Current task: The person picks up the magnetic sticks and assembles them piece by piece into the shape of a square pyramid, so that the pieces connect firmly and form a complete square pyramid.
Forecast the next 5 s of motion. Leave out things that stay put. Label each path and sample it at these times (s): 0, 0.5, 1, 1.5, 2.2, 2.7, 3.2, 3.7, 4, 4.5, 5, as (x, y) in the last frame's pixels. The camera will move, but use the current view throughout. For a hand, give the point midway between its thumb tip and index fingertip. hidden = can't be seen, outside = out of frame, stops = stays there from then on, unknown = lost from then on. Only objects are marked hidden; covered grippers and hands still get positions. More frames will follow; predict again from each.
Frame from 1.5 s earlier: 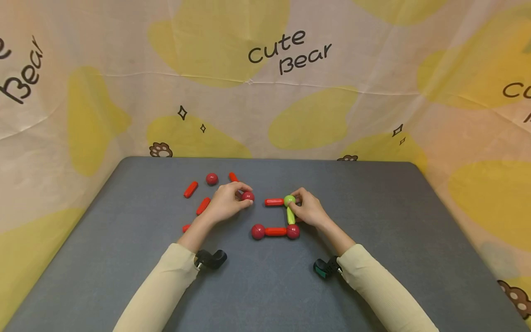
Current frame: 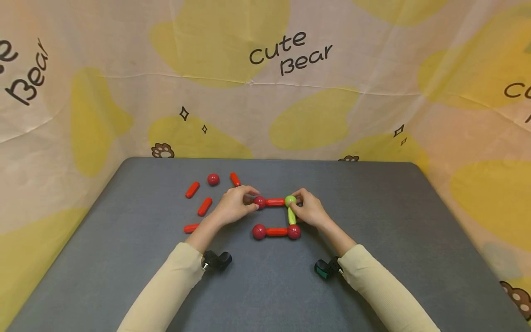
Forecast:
red magnetic stick: (192, 228) (192, 228) (192, 228) (196, 227) (199, 225) (222, 218) (243, 210) (251, 217) (255, 216) (259, 216) (260, 215)
left hand: (255, 200) (223, 197) (198, 214) (198, 229) (201, 227) (224, 220) (244, 211) (251, 213) (253, 211) stops

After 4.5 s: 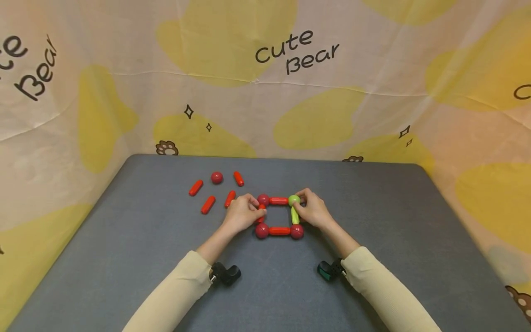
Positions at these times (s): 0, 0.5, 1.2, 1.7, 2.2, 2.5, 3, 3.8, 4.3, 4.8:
red magnetic stick: (230, 198) (230, 198) (230, 198) (230, 198) (230, 198) (230, 198) (230, 198) (235, 199) (241, 197) (251, 201)
left hand: (258, 209) (259, 209) (260, 210) (258, 210) (244, 198) (237, 189) (234, 192) (233, 197) (239, 196) (250, 203)

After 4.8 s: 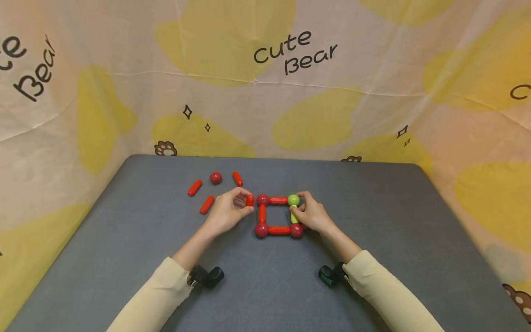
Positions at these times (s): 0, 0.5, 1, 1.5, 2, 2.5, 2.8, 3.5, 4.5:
red magnetic ball: (263, 200) (263, 200) (263, 200) (263, 200) (263, 200) (262, 200) (259, 202) (257, 212) (257, 216)
red magnetic stick: (262, 214) (262, 214) (262, 214) (262, 214) (262, 214) (263, 211) (262, 215) (268, 224) (270, 226)
red magnetic stick: (250, 201) (260, 215) (262, 219) (262, 220) (262, 220) (262, 221) (266, 224) (283, 227) (285, 227)
left hand: (249, 203) (259, 216) (261, 222) (257, 219) (256, 203) (263, 199) (260, 202) (257, 213) (241, 204)
right hand: (290, 203) (291, 203) (291, 203) (293, 202) (293, 216) (291, 220) (292, 217) (296, 210) unknown

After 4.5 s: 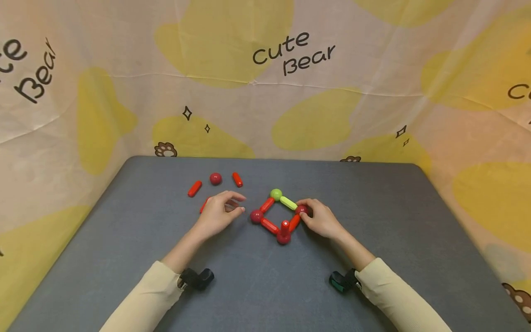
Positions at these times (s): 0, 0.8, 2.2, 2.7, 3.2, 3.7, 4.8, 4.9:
red magnetic stick: (204, 205) (204, 205) (221, 199) (236, 197) (250, 201) (257, 205) (257, 211) (257, 213)
left hand: (241, 204) (209, 195) (222, 199) (237, 198) (251, 203) (257, 205) (254, 220) (254, 222)

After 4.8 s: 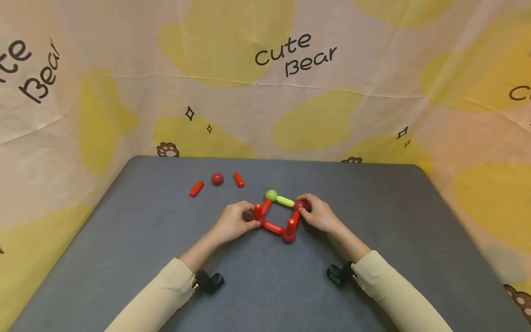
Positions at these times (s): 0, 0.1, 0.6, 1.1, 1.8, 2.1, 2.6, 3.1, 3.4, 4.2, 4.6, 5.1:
red magnetic ball: (258, 221) (259, 223) (264, 229) (267, 233) (266, 233) (266, 234) (273, 237) (281, 238) stops
red magnetic stick: (273, 228) (274, 228) (281, 229) (283, 229) (283, 230) (283, 229) (288, 227) (292, 223) stops
red magnetic stick: (290, 225) (293, 224) (300, 219) (302, 217) (303, 217) (302, 217) (304, 210) (303, 203) (300, 200) stops
red magnetic stick: (258, 211) (259, 213) (264, 219) (266, 222) (266, 221) (266, 222) (274, 225) (282, 227) stops
left hand: (255, 220) (256, 222) (261, 230) (260, 228) (256, 198) (258, 200) (254, 207) (254, 216) (253, 221) (227, 201) (199, 181) (195, 178)
right hand: (296, 205) (295, 204) (291, 198) (293, 199) (299, 221) (294, 219) (295, 215) (294, 210) stops

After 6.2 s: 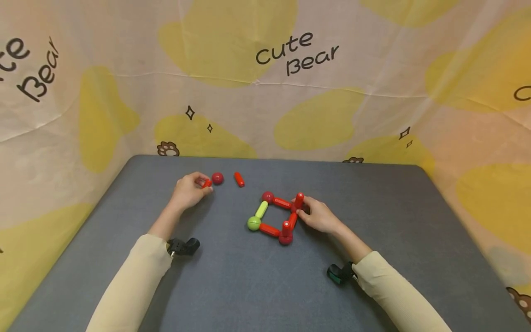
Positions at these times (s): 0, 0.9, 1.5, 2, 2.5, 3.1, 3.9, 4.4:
red magnetic ball: (285, 239) (285, 239) (285, 239) (285, 239) (289, 237) (300, 231) stops
red magnetic stick: (300, 200) (300, 200) (300, 200) (300, 200) (298, 197) (294, 191) stops
red magnetic stick: (286, 228) (286, 228) (286, 228) (286, 228) (291, 226) (301, 221) stops
red magnetic stick: (207, 184) (247, 201) (254, 212) (254, 213) (257, 217) (265, 225) stops
left hand: (206, 184) (247, 204) (254, 215) (254, 215) (254, 227) (261, 235) (254, 202) (256, 203)
right hand: (291, 206) (291, 207) (291, 207) (291, 207) (291, 204) (292, 198) (298, 221) (293, 218)

